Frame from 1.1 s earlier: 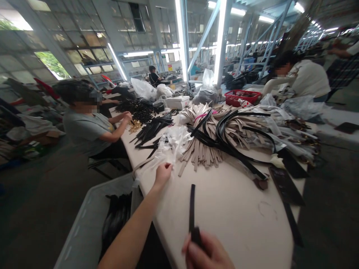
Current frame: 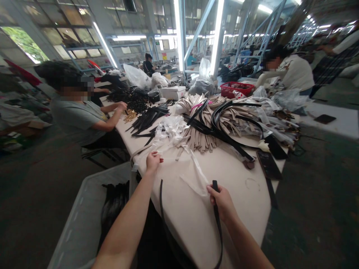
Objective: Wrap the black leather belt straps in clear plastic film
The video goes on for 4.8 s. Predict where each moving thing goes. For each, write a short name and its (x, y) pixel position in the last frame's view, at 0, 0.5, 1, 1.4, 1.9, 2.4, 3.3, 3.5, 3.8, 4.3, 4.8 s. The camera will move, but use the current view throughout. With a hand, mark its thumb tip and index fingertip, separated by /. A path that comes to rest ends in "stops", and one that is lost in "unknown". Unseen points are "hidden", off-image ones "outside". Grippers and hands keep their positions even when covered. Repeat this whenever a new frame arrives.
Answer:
black leather strap: (220, 258) (211, 257) (204, 258) (195, 251) (191, 189) (210, 234) (211, 262) (208, 257) (199, 238) (207, 228) (243, 223)
clear plastic sleeve: (196, 168) (198, 171) (203, 179) (194, 192) (175, 176) (182, 156) (196, 165) (193, 165) (192, 160) (188, 160) (184, 161)
left hand: (161, 154)/(158, 151) (204, 194)/(203, 196) (193, 200)/(189, 206) (185, 220)/(181, 228) (180, 218)/(180, 224) (190, 177)/(190, 181) (205, 182)/(210, 187) (201, 180)/(205, 185) (202, 182)/(208, 186) unknown
right hand: (206, 186)/(208, 188) (207, 186)/(208, 181) (203, 178)/(205, 176) (200, 166)/(202, 166) (175, 128)/(174, 131) (202, 184)/(201, 191) (203, 191)/(203, 200) (204, 194)/(202, 201) (206, 192)/(204, 204) (211, 193)/(209, 204) (224, 197)/(223, 209)

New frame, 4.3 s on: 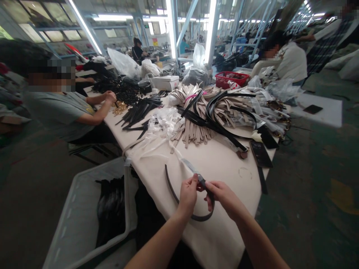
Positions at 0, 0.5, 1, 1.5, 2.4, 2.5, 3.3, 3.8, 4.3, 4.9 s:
black leather strap: (202, 218) (237, 211) (223, 186) (222, 187) (200, 182) (194, 179) (197, 182) (203, 183) (212, 176) (194, 171)
clear plastic sleeve: (182, 153) (178, 154) (180, 163) (176, 172) (171, 172) (177, 173) (187, 178) (195, 179) (212, 176) (210, 177)
right hand: (206, 184)/(203, 195) (218, 188)/(218, 199) (227, 189)/(227, 199) (229, 192)/(229, 201) (227, 197)/(227, 206) (226, 197)/(228, 206) (231, 197)/(233, 204) (234, 196)/(238, 204) (247, 183)/(249, 182) (181, 171)/(181, 173)

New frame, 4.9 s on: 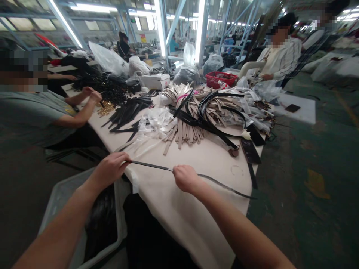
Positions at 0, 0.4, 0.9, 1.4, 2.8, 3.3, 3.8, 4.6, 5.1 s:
black leather strap: (188, 173) (184, 175) (193, 177) (190, 173) (195, 174) stops
clear plastic sleeve: (205, 178) (211, 186) (206, 182) (196, 175) stops
clear plastic sleeve: hidden hidden hidden hidden (158, 201) (181, 188) (174, 189) (165, 162) (167, 155)
left hand: (131, 163)/(132, 163) (130, 157)/(129, 156) (223, 192)/(219, 188) (165, 174)/(161, 166) (155, 202)/(167, 194) (173, 186)/(169, 181) (157, 171)/(155, 173) (135, 135)/(131, 136) (137, 132)/(135, 131)
right hand: (175, 173)/(175, 175) (226, 197)/(226, 197) (229, 182)/(225, 171) (232, 177)/(229, 171) (163, 199)/(167, 191) (187, 189)/(187, 190) (183, 200)/(180, 190) (187, 185)/(189, 185) (198, 177)/(192, 174)

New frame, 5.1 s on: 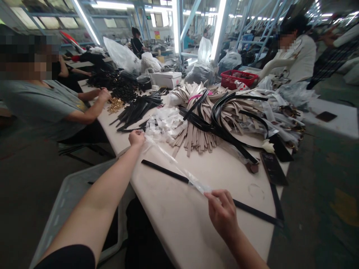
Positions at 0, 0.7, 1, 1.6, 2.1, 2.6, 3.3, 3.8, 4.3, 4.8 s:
clear plastic sleeve: (175, 164) (171, 172) (176, 180) (180, 177) (179, 181) (178, 183) (182, 181) (173, 170) (182, 179) (179, 176)
left hand: (144, 133)/(142, 133) (176, 181)/(176, 183) (201, 196)/(201, 195) (197, 188)/(195, 192) (192, 187)/(188, 187) (175, 169)/(175, 169) (149, 142)/(150, 142) (146, 136)/(136, 128) (193, 195)/(196, 197) (201, 199)/(198, 197)
right hand: (211, 198)/(204, 194) (207, 200)/(200, 192) (208, 203)/(200, 197) (209, 207)/(209, 211) (219, 215)/(217, 219) (223, 242)/(221, 245) (224, 224)/(222, 227) (197, 192)/(196, 199) (197, 193)/(195, 198) (247, 157)/(248, 156)

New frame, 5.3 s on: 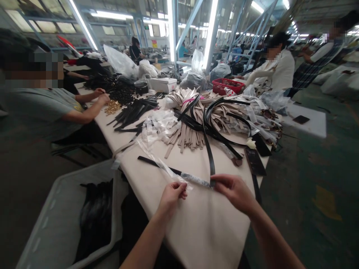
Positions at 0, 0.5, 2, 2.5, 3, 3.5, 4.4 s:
clear plastic sleeve: (164, 167) (163, 170) (177, 174) (164, 167) (158, 176) (169, 181) (161, 187)
black leather strap: (207, 144) (213, 162) (235, 214) (207, 217) (194, 216) (193, 205) (183, 195)
left hand: (187, 183)/(186, 188) (188, 185)/(186, 182) (189, 189)/(190, 195) (187, 194)/(188, 202) (183, 198)/(186, 210) (193, 205)/(197, 217) (198, 198)/(198, 195)
right hand: (217, 181)/(211, 178) (195, 194)/(195, 198) (198, 203)/(197, 216) (200, 213)/(202, 223) (206, 221)/(209, 230) (201, 214)/(203, 226) (212, 208)/(214, 217)

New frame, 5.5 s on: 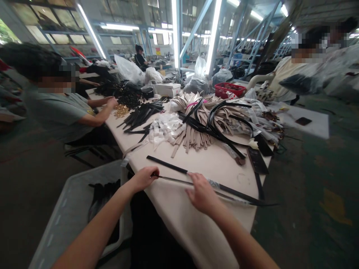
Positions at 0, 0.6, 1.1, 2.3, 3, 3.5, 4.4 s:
clear plastic sleeve: (202, 190) (205, 188) (204, 183) (195, 166) stops
black leather strap: (210, 192) (193, 181) (199, 182) (198, 168) stops
black leather strap: hidden hidden hidden (214, 131) (213, 134) (214, 127) (209, 143)
left hand: (157, 177)/(159, 177) (139, 168)/(139, 168) (232, 207)/(232, 196) (178, 160)/(181, 156) (170, 138)/(170, 135) unknown
right hand: (189, 188)/(189, 175) (212, 195)/(210, 185) (237, 192)/(231, 183) (233, 146)/(233, 144) (206, 189)/(204, 185) (214, 180)/(214, 179) (201, 189)/(200, 191)

